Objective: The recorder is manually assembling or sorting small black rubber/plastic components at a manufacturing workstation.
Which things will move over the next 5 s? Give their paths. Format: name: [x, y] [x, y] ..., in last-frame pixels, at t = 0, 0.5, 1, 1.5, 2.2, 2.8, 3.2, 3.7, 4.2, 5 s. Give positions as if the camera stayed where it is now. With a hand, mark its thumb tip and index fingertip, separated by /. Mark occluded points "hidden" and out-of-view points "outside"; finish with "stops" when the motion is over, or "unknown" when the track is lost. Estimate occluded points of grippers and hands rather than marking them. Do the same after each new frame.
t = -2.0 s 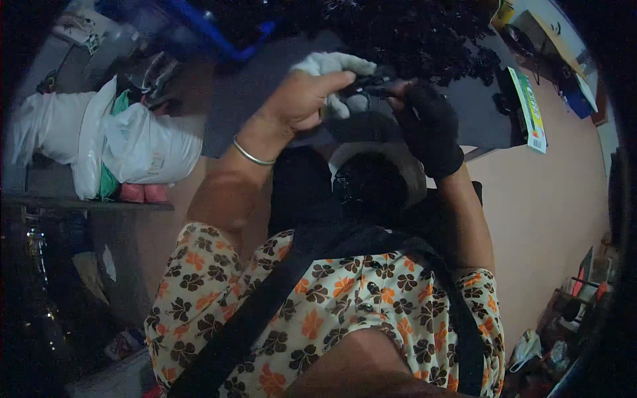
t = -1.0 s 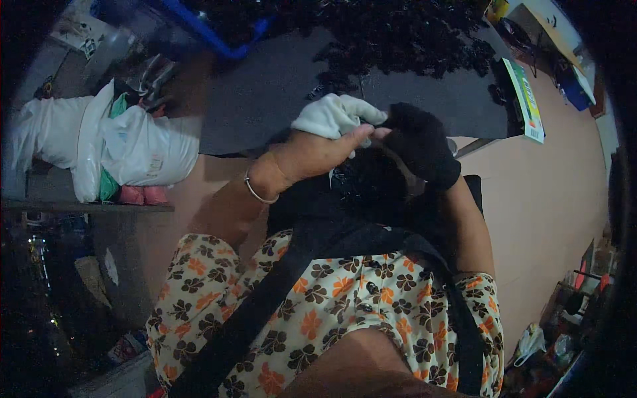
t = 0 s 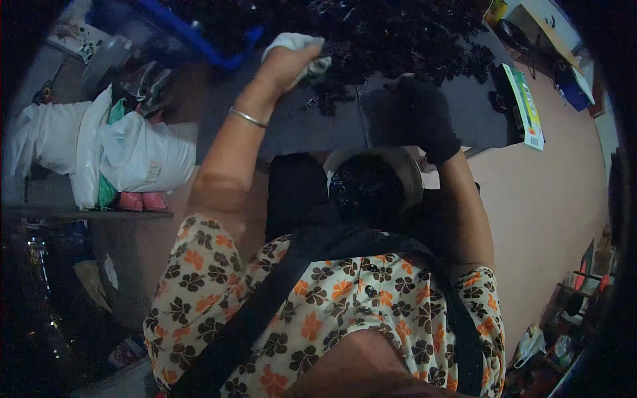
black plastic clip: [320, 58] [357, 92] [374, 102] [386, 89] [373, 125] hidden hidden hidden hidden hidden
black plastic clip: hidden hidden hidden hidden hidden hidden hidden hidden [355, 85] [374, 110]
left hand: [319, 51]/[321, 50] [338, 84]/[361, 74] [361, 96]/[376, 88] [383, 122]/[398, 102] [364, 129]/[372, 113] [371, 33]/[363, 20] [324, 52]/[326, 44] [320, 58]/[321, 51] [353, 74]/[366, 61] [371, 114]/[381, 99]
right hand: [388, 94]/[385, 81] [389, 108]/[387, 95] [397, 112]/[393, 106] [393, 104]/[390, 106] [381, 134]/[383, 122] [349, 93]/[344, 65] [378, 105]/[377, 87] [380, 107]/[379, 89] [385, 103]/[385, 91] [390, 130]/[385, 119]

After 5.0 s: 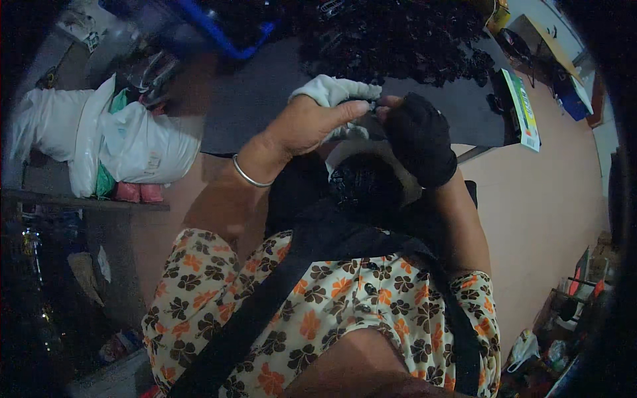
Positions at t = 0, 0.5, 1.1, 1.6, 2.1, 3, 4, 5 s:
black plastic clip: [370, 104] [364, 124] hidden hidden hidden hidden hidden hidden
black plastic clip: hidden hidden hidden hidden hidden [340, 68] [360, 92] [367, 106]
left hand: [367, 108]/[378, 95] [355, 126]/[366, 115] [322, 54]/[329, 45] [318, 49]/[315, 43] [315, 61]/[317, 53] [337, 71]/[342, 57] [358, 102]/[364, 80] [361, 127]/[369, 100]
right hand: [385, 125]/[380, 114] [375, 136]/[375, 125] [379, 102]/[383, 85] [369, 98]/[369, 87] [378, 104]/[377, 85] [379, 92]/[378, 81] [385, 96]/[384, 99] [367, 122]/[365, 123]

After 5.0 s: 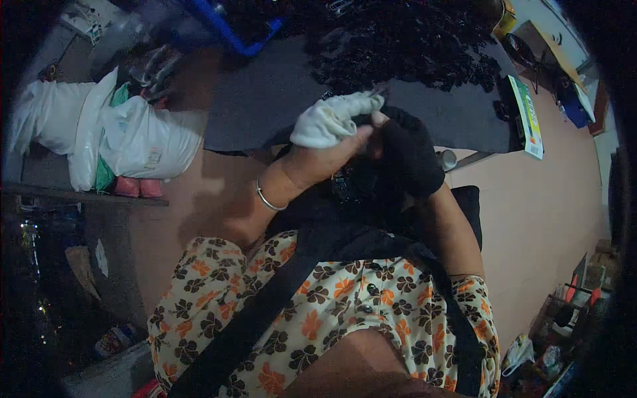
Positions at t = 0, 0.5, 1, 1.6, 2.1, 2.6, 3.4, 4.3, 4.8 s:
black plastic clip: [374, 107] [378, 132] hidden hidden hidden hidden hidden hidden hidden
black plastic clip: hidden hidden hidden [370, 79] [387, 92] [376, 116] hidden hidden hidden
black plastic clip: hidden hidden hidden hidden hidden hidden hidden [368, 85] [377, 114]
left hand: [367, 129]/[377, 102] [376, 129]/[385, 112] [357, 42]/[364, 33] [370, 70]/[384, 61] [386, 108]/[393, 88] [371, 127]/[389, 107] [323, 40]/[333, 27] [367, 93]/[381, 75] [373, 117]/[380, 105]
right hand: [373, 124]/[371, 125] [388, 136]/[392, 123] [397, 84]/[395, 69] [402, 80]/[408, 74] [387, 90]/[384, 90] [381, 128]/[387, 122] [382, 87]/[384, 66] [393, 99]/[392, 91] [384, 123]/[387, 109]

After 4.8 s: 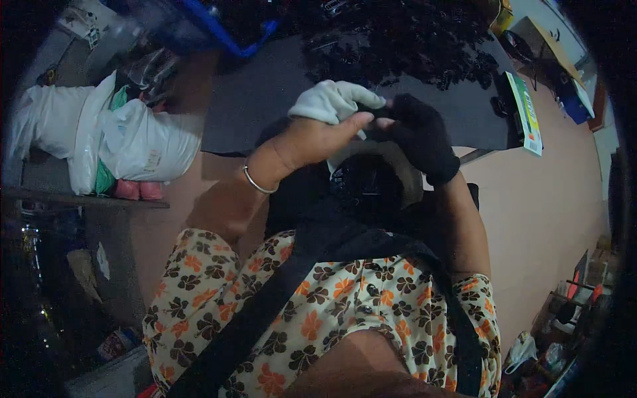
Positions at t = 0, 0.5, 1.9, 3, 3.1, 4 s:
black plastic clip: hidden hidden [364, 97] [380, 109] [382, 115] [375, 111]
left hand: [370, 115]/[377, 103] [321, 48]/[314, 33] [359, 104]/[372, 87] [372, 119]/[379, 99] [377, 126]/[385, 105] [364, 116]/[373, 104]
right hand: [381, 121]/[384, 108] [390, 106]/[395, 86] [383, 106]/[381, 93] [390, 116]/[391, 106] [388, 115]/[388, 105] [386, 117]/[390, 98]

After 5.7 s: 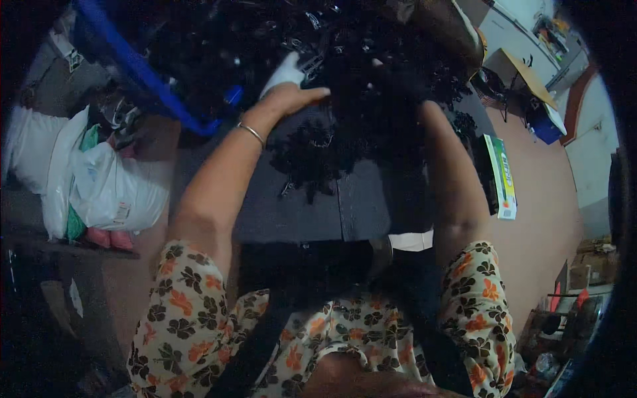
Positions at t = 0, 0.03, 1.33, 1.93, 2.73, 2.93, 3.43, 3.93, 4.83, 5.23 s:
black plastic clip: hidden hidden [278, 127] [267, 132] [311, 193] [322, 203] [319, 221] [324, 255] hidden hidden
black plastic clip: hidden hidden hidden [266, 202] [266, 202] [266, 202] [266, 202] [266, 202] [288, 210] [304, 227]
heap of black plastic parts: [353, 75] [353, 77] [357, 124] stops
left hand: [322, 88]/[290, 56] [326, 89]/[297, 53] [274, 135]/[286, 121] [262, 144]/[267, 122] [305, 201]/[312, 178] [309, 211]/[320, 190] [314, 234]/[324, 216] [316, 263]/[321, 252] [284, 216]/[289, 195] [297, 233]/[306, 211]
right hand: [375, 66]/[382, 57] [369, 64]/[374, 53] [382, 159]/[374, 146] [377, 182]/[372, 159] [374, 199]/[369, 181] [355, 219]/[354, 200] [346, 232]/[339, 226] [332, 260]/[336, 241] [339, 208]/[338, 192] [330, 248]/[322, 231]

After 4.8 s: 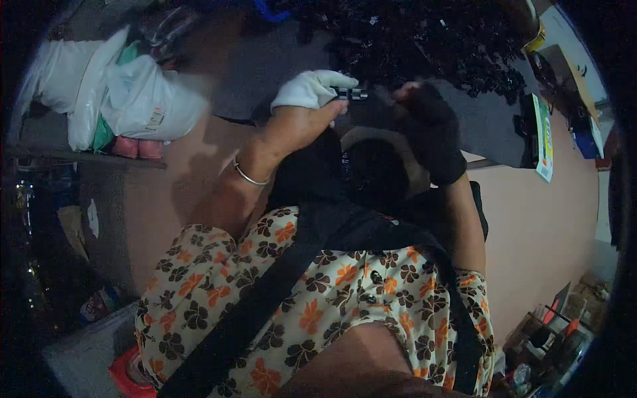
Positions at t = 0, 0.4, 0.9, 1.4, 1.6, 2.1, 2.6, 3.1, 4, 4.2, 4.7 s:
black plastic clip: [349, 95] [365, 109] [373, 109] [374, 106] [380, 106] [376, 140] hidden hidden hidden hidden hidden
black plastic clip: hidden hidden hidden hidden hidden hidden hidden [346, 64] [367, 91] [366, 92] [372, 90]
left hand: [343, 102]/[352, 83] [356, 117]/[368, 97] [364, 120]/[370, 99] [371, 135]/[378, 111] [375, 135]/[385, 111] [372, 143]/[382, 129] [340, 52]/[354, 44] [343, 70]/[350, 54] [357, 98]/[366, 81] [362, 102]/[366, 80] [375, 104]/[366, 87]
right hand: [398, 107]/[399, 91] [384, 142]/[381, 119] [390, 117]/[394, 109] [379, 120]/[375, 120] [373, 132]/[375, 126] [382, 143]/[388, 130] [388, 98]/[388, 76] [404, 85]/[399, 80] [389, 93]/[380, 87] [389, 91]/[382, 86] [392, 92]/[386, 89]

